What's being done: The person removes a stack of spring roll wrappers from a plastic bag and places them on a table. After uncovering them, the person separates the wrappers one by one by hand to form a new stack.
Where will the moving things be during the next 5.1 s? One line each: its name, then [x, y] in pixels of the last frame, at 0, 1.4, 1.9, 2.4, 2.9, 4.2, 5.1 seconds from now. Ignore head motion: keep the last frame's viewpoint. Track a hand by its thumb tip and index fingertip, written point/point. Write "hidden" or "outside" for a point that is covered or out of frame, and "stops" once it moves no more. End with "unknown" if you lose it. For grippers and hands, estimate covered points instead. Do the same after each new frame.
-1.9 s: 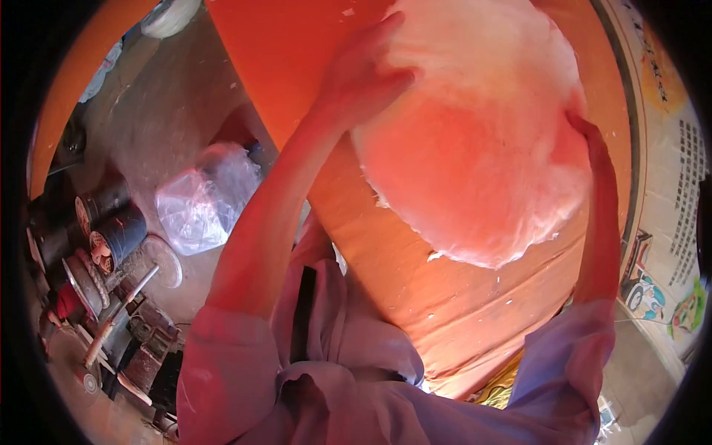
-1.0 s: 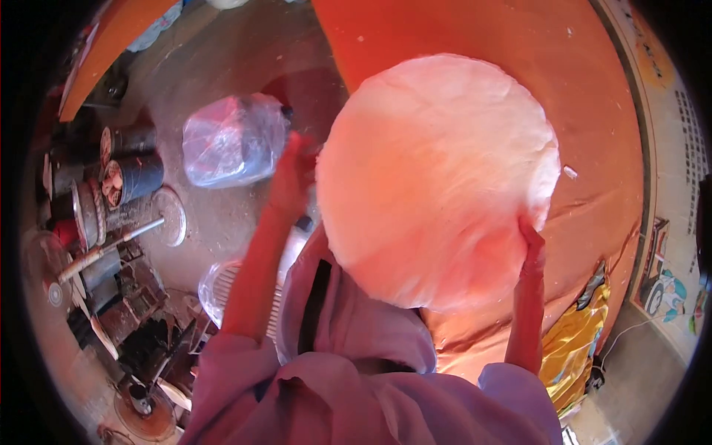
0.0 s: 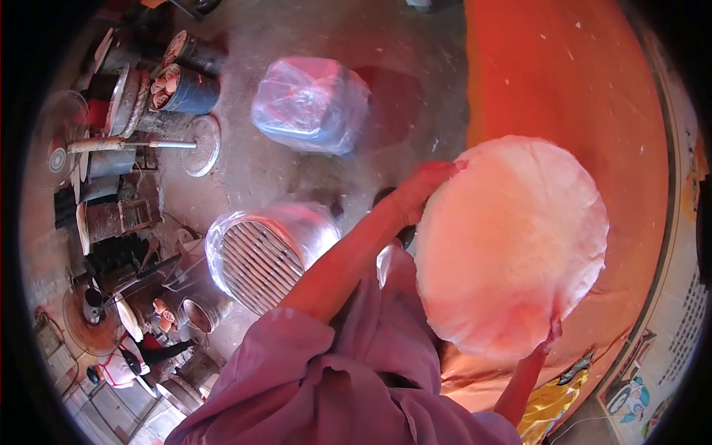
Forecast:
round stack of spring roll wrappers: [510, 245] [292, 98] stops
clear plastic bag: [309, 107] hidden hidden hidden [351, 87] [368, 110] [347, 153]
left hand: [457, 165]/[473, 176] [238, 119]/[249, 112] [224, 120]/[225, 124] [282, 98]/[267, 87] [285, 98]/[272, 85] [300, 145]/[308, 144] [337, 143]/[333, 144]
right hand: [559, 319]/[553, 292] [327, 72]/[329, 71] [324, 69]/[338, 47] [306, 88]/[304, 68] [354, 84]/[353, 92] [345, 105]/[344, 106] [343, 134]/[348, 133]

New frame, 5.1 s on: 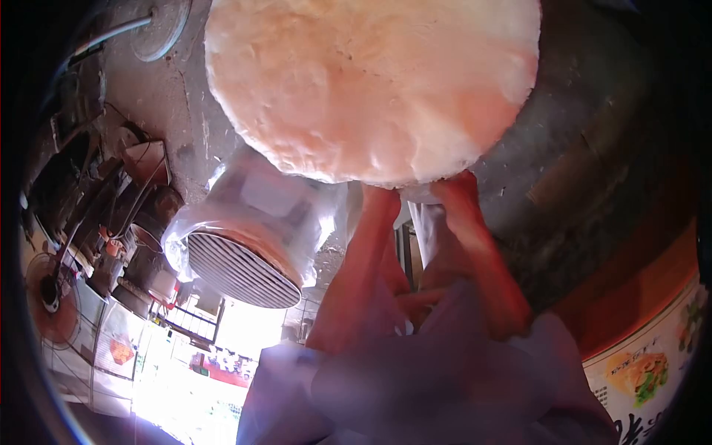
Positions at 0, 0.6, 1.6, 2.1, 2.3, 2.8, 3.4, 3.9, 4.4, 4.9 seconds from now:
clear plastic bag: [416, 191] [406, 193] [526, 112] [535, 100] [536, 100] [540, 101] [367, 42] [360, 27] [359, 26] [359, 33]
left hand: [407, 160]/[396, 145] [386, 168]/[385, 159] [274, 119]/[276, 101] [240, 49]/[251, 39] [229, 37]/[241, 27] [229, 9]/[240, 3] [173, 59]/[166, 55] [228, 97]/[236, 82] [241, 107]/[258, 100] [259, 187]/[261, 198]
right hand: [432, 175]/[434, 158] [421, 143]/[429, 130] [547, 108]/[520, 81] [561, 33]/[534, 23] outside outside unknown

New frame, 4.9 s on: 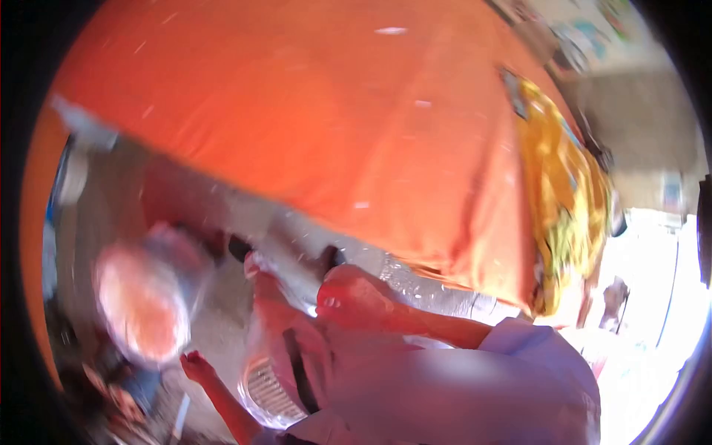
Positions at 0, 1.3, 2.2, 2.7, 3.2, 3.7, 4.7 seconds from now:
yellow patterned cloth: [562, 195] [621, 263] [608, 239] [610, 246] [607, 220] [599, 224] [599, 224]
large loose pile of spring roll wrappers: hidden [555, 268] [555, 268] [555, 268] [555, 268] [555, 268] [563, 228]
left hand: [182, 353]/[187, 354] [565, 273]/[554, 272] [554, 172]/[548, 164] [589, 299]/[590, 297] [593, 283]/[595, 278] [582, 243]/[577, 237] [551, 298]/[548, 297]
right hand: [324, 306]/[328, 301] [604, 303]/[608, 300] [591, 282]/[588, 276] [607, 267]/[597, 255] [600, 241]/[601, 237] [585, 262]/[593, 248] [583, 268]/[570, 263]

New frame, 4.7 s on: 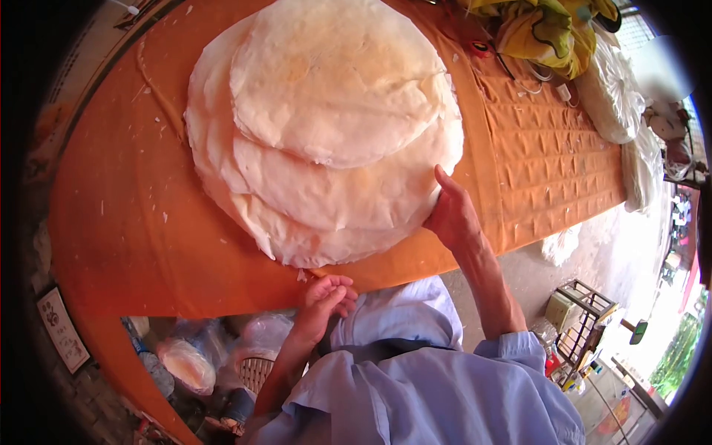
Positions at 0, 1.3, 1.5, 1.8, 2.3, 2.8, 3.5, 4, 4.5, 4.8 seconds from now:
large loose pile of spring roll wrappers: [325, 131] [319, 132] [313, 137] [312, 121] [205, 109] [337, 95] [335, 140] stops
thin round wrappers with browned spot: hidden hidden hidden hidden hidden hidden [378, 74] [368, 75] [308, 92] [308, 147]
left hand: [343, 288]/[349, 283] [279, 217]/[284, 208] [268, 227]/[272, 221] [258, 218]/[260, 214] unknown
right hand: [443, 165]/[413, 170] [538, 94]/[516, 90] [382, 34]/[393, 28] [266, 89]/[293, 45] [119, 224]/[154, 46] [439, 131]/[412, 116] [384, 187]/[393, 154] [433, 162]/[415, 137] [435, 171]/[416, 164] [368, 242]/[366, 240]

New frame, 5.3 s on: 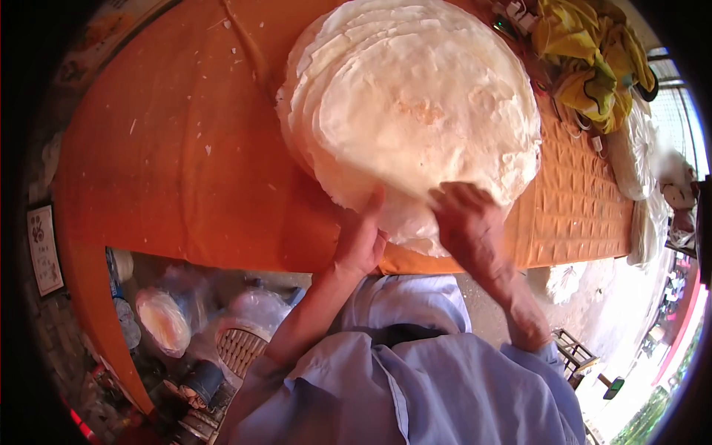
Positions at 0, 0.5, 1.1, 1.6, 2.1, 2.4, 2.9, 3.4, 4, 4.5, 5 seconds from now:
thin round wrappers with browned spot: [427, 113] [429, 112] [420, 127] [502, 49] [468, 42] [439, 100] [432, 108] [432, 102] [422, 116] [507, 57] [417, 98]
left hand: [375, 191]/[381, 175] [354, 189]/[383, 176] [353, 193]/[378, 179] [355, 199]/[364, 189] [394, 190]/[398, 195] [401, 186]/[414, 187] [396, 195]/[409, 190] [364, 212]/[368, 200] [387, 202]/[400, 204] [350, 210]/[356, 207] [355, 199]/[356, 196]
right hand: [445, 206]/[440, 196] [438, 203]/[437, 199] [394, 221]/[390, 189] [538, 108]/[526, 83] [531, 121]/[512, 97] [456, 180]/[446, 167] [450, 188]/[442, 164] [452, 185]/[434, 169] [431, 215]/[426, 178] [537, 95]/[546, 97] [447, 180]/[435, 168]

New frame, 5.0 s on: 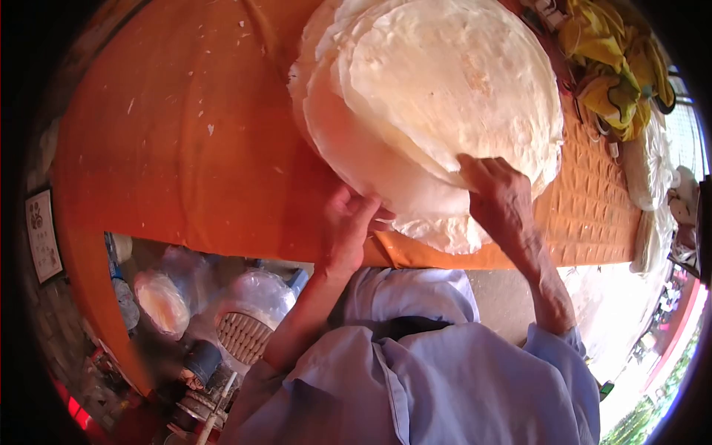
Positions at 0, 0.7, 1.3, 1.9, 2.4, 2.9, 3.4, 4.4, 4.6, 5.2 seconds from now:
thin round wrappers with browned spot: [454, 87] [438, 102] [529, 39] [447, 55] [455, 40] [451, 84] [511, 23] [500, 40] [498, 67] [610, 77]
left hand: [376, 191]/[375, 187] [358, 186]/[391, 181] [379, 185]/[385, 175] [413, 133]/[418, 131] [406, 154]/[412, 150] [397, 173]/[413, 163] [413, 161]/[415, 151] [441, 135]/[454, 132] [437, 128]/[454, 124] [444, 132]/[451, 127]
right hand: [476, 178]/[465, 165] [408, 204]/[406, 180] [554, 69]/[556, 58] [490, 125]/[487, 128] [502, 129]/[494, 121] [437, 192]/[434, 153] [567, 64]/[563, 51] [558, 102]/[558, 88] [530, 131]/[522, 120] [614, 114]/[602, 88]

